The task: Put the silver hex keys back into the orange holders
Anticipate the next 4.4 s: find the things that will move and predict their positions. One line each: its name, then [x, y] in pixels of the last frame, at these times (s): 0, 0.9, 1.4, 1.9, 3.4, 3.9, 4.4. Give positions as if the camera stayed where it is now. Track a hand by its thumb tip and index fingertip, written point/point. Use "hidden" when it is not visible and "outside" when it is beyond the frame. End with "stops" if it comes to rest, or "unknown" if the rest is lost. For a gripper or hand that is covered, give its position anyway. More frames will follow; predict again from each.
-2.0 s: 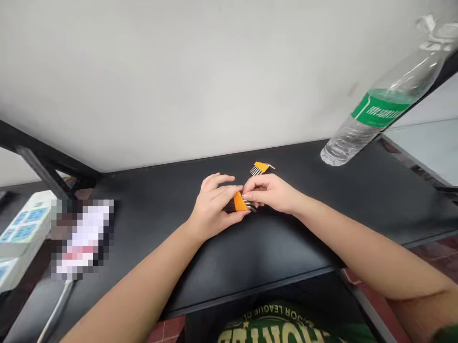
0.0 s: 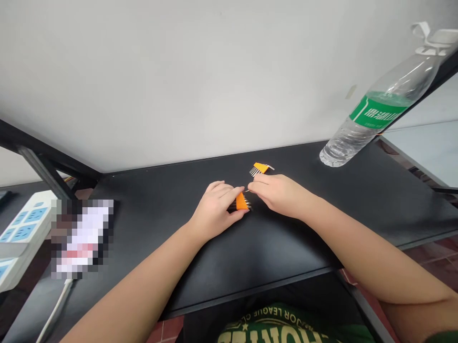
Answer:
right hand: [260, 188]/[256, 195] [258, 189]/[252, 196] [258, 191]/[252, 199] [258, 189]/[253, 197] [256, 182]/[257, 187] [266, 191]/[268, 193] [259, 193]/[261, 198]

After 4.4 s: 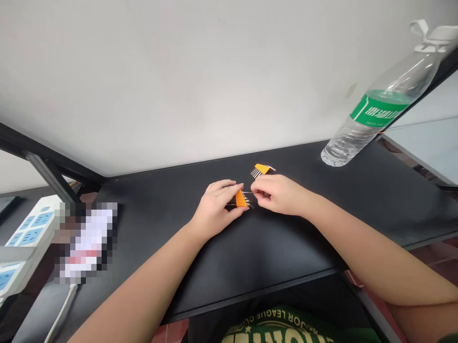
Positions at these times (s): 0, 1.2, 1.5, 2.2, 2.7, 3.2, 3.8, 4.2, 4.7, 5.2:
orange hex key holder: [240, 199] [245, 207] [242, 204] [234, 192] [221, 184] [219, 179] stops
orange hex key holder: [262, 169] [262, 169] [262, 169] [262, 169] [261, 170] [236, 197] [238, 195] stops
left hand: [244, 206]/[244, 186] [249, 213]/[250, 197] [247, 211]/[246, 192] [236, 198]/[234, 180] [222, 189]/[218, 172] [242, 203]/[236, 192] [238, 202]/[240, 186] stops
right hand: [260, 194]/[262, 199] [243, 198]/[251, 198] [242, 192]/[253, 199] [245, 199]/[241, 195] [271, 172]/[265, 171] [250, 196]/[251, 199] [246, 203]/[246, 194] [241, 199]/[247, 195] [241, 187]/[250, 196] [246, 178]/[253, 189]

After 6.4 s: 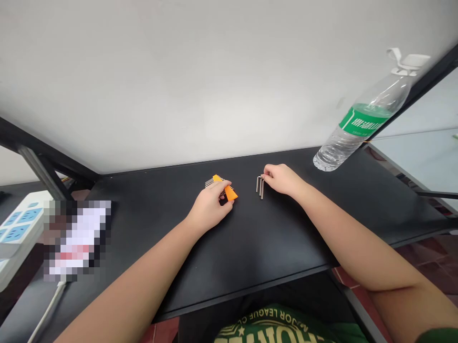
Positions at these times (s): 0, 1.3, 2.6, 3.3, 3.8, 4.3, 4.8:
bunch of large silver hex keys: [260, 186] [249, 206] [249, 206] [249, 206] [249, 206] [247, 199] [249, 192]
bunch of small silver hex keys: hidden [241, 187] [245, 194] [245, 194] [247, 199] [246, 196] [248, 188]
right hand: [263, 175]/[267, 179] [242, 190]/[240, 195] [244, 184]/[251, 191] [254, 182]/[251, 184] [255, 191]/[249, 195] [258, 197]/[251, 195] [260, 190]/[257, 192]

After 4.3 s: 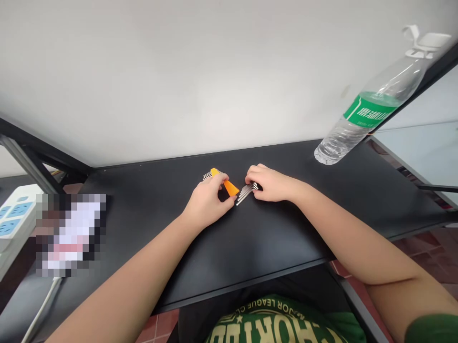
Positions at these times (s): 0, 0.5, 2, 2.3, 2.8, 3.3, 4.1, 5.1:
silver hex key: hidden hidden hidden hidden hidden [250, 189] [239, 190] hidden
right hand: [257, 191]/[249, 189] [259, 184]/[256, 186] [254, 188]/[247, 194] [246, 196]/[242, 195] [246, 189]/[247, 194] [263, 188]/[263, 190] [253, 188]/[246, 196] [261, 187]/[262, 190]

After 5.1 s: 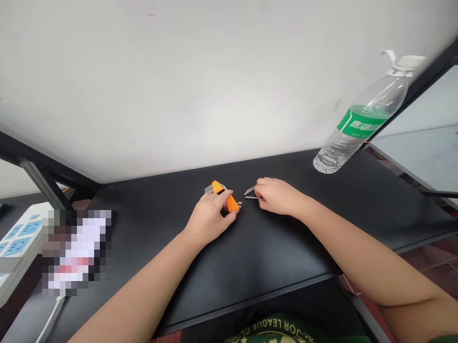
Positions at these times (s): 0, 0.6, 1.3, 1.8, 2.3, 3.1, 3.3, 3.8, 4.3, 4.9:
silver hex key: [252, 197] [241, 201] [239, 203] hidden hidden hidden hidden hidden hidden hidden
silver hex key: hidden hidden hidden [247, 192] [252, 194] [242, 200] hidden hidden hidden hidden
thin silver hex key: hidden hidden hidden hidden hidden hidden hidden [249, 190] [250, 189] [255, 198]
right hand: [262, 198]/[263, 202] [256, 199]/[249, 204] [240, 206]/[241, 204] [249, 191]/[250, 195] [262, 193]/[262, 196] [253, 198]/[250, 203] [250, 204]/[243, 210] [256, 189]/[251, 190] [259, 189]/[255, 189] [263, 198]/[263, 199]

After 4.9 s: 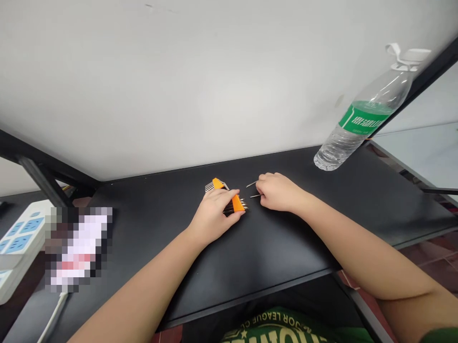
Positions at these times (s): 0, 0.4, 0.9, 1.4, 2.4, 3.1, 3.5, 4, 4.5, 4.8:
thin silver hex key: [255, 195] [244, 195] [243, 195] [243, 196] hidden hidden hidden hidden hidden hidden
right hand: [264, 195]/[264, 196] [255, 194]/[255, 199] [255, 193]/[254, 199] [257, 192]/[255, 200] [251, 202]/[246, 199] [250, 198]/[246, 202] [261, 184]/[258, 184] [260, 184]/[256, 185] [264, 186]/[267, 192] [266, 187]/[265, 190]

